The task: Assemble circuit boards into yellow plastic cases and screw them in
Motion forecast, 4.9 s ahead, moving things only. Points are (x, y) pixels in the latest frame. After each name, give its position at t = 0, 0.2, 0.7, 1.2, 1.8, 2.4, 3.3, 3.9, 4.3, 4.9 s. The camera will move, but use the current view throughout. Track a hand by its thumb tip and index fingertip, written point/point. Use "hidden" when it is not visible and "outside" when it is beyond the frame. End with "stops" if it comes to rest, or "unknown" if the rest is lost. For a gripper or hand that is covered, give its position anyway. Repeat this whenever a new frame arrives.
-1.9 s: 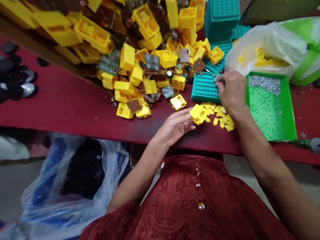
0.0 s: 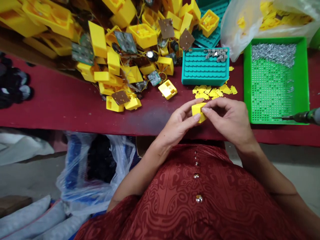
yellow plastic case: (198, 112) (198, 111) (198, 109) (198, 111) (197, 111) (200, 116) (184, 109) (186, 107) (189, 106) (191, 106)
silver button batteries: hidden hidden hidden hidden hidden hidden hidden (192, 98) (188, 106) (192, 107)
left hand: (204, 113)/(203, 101) (203, 112)/(202, 100) (198, 108)/(202, 100) (201, 111)/(205, 100) (198, 107)/(202, 101) (200, 110)/(206, 106) (189, 104)/(188, 101) (186, 106)/(187, 97) (193, 108)/(192, 98) (197, 113)/(192, 98)
right hand: (202, 108)/(200, 109) (204, 107)/(202, 108) (210, 105)/(202, 102) (200, 108)/(200, 108) (200, 108)/(193, 108) (204, 111)/(197, 113) (226, 62)/(221, 64) (194, 96)/(194, 98) (191, 104)/(192, 108) (195, 106)/(198, 110)

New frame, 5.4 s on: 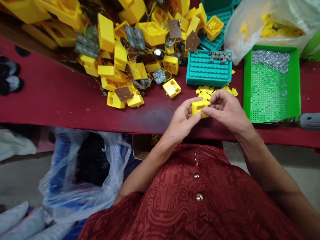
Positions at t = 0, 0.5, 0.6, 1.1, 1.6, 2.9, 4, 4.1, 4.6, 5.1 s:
yellow plastic case: (201, 109) (207, 109) (209, 110) (211, 110) (213, 110) (213, 115) (200, 112) (200, 111) (205, 107) (204, 104)
silver button batteries: (199, 107) (205, 106) (207, 107) (209, 107) (211, 107) (211, 111) (199, 108) (198, 107) hidden hidden
left hand: (207, 114)/(202, 101) (211, 110)/(210, 100) (213, 111)/(212, 101) (217, 111)/(215, 102) (219, 111)/(216, 103) (221, 114)/(216, 106) (202, 111)/(202, 103) (203, 110)/(202, 102) (204, 104)/(205, 98) (204, 106)/(204, 93)
right hand: (198, 112)/(209, 104) (211, 113)/(211, 109) (217, 111)/(215, 109) (216, 113)/(217, 108) (217, 116)/(219, 107) (223, 108)/(222, 112) (218, 105)/(215, 107) (218, 103)/(214, 104) (212, 103)/(212, 103) (209, 104)/(213, 102)

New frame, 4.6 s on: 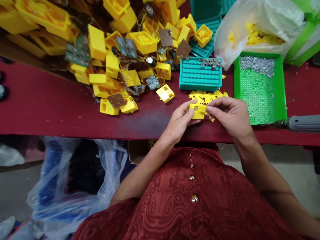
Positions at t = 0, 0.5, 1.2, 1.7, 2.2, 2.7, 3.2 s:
yellow plastic case: (198, 111) (197, 108) (193, 114) (199, 120) (208, 117) stops
grey electric screwdriver: (302, 123) (302, 123) (302, 123) (302, 123) (302, 123) outside outside
small yellow battery cover: (202, 107) (199, 108) (194, 110) (200, 117) (209, 114) stops
left hand: (197, 108)/(198, 102) (196, 110)/(196, 97) (194, 109)/(194, 104) (207, 125)/(202, 113) (218, 122)/(207, 109) (221, 122)/(210, 109) (220, 119)/(210, 109)
right hand: (204, 107)/(205, 107) (201, 109)/(205, 107) (196, 107)/(200, 103) (199, 120)/(200, 117) (286, 117)/(288, 103) outside outside/(319, 96)

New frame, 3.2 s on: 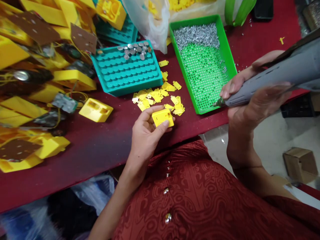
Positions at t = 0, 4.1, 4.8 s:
yellow plastic case: (96, 111) (96, 111) (118, 129)
left hand: (173, 120)/(162, 109) (98, 130)/(81, 117) (130, 134)/(120, 121)

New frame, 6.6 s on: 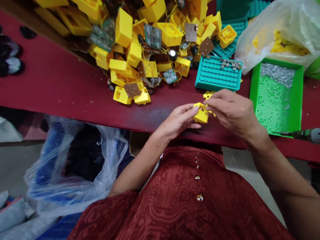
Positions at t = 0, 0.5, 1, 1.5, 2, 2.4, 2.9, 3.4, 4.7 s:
yellow plastic case: (201, 113) (201, 109) (200, 114) (192, 105) (189, 105) (190, 106) (195, 105) (196, 108) (207, 111)
silver button batteries: hidden hidden hidden hidden hidden hidden hidden (211, 101) (204, 109)
left hand: (204, 107)/(205, 108) (204, 107)/(204, 103) (206, 112)/(206, 104) (197, 102)/(193, 99) (195, 103)/(192, 100) (197, 104)/(192, 100) (202, 102)/(194, 98) (198, 105)/(196, 98) (212, 114)/(206, 102)
right hand: (207, 105)/(203, 108) (208, 104)/(207, 105) (201, 110)/(211, 109) (241, 71)/(235, 72) (231, 77)/(227, 79) (230, 84)/(225, 84) (227, 89)/(224, 91) (213, 99)/(212, 101) (203, 119)/(202, 118)

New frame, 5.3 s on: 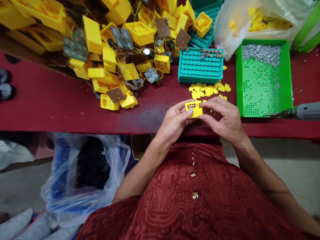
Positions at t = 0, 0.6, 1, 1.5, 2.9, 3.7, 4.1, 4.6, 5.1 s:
yellow plastic case: (194, 109) (196, 107) (194, 107) (194, 111) (187, 103) (188, 106) (187, 108) (193, 112) (202, 110)
small yellow battery cover: hidden hidden hidden hidden (201, 99) (188, 103) (187, 104) (193, 109) (202, 107)
silver button batteries: (191, 106) (193, 105) (191, 105) (191, 107) (185, 100) hidden hidden hidden hidden
left hand: (197, 110)/(195, 101) (200, 110)/(199, 100) (198, 108)/(197, 100) (197, 112)/(198, 104) (190, 102)/(186, 94) (190, 106)/(191, 98) (188, 106)/(187, 101) (199, 116)/(195, 105) (213, 114)/(202, 103)
right hand: (199, 112)/(197, 107) (192, 117)/(191, 111) (199, 113)/(199, 109) (203, 104)/(202, 107) (204, 95)/(202, 97) (192, 104)/(193, 106) (188, 106)/(190, 103) (193, 112)/(194, 108) outside

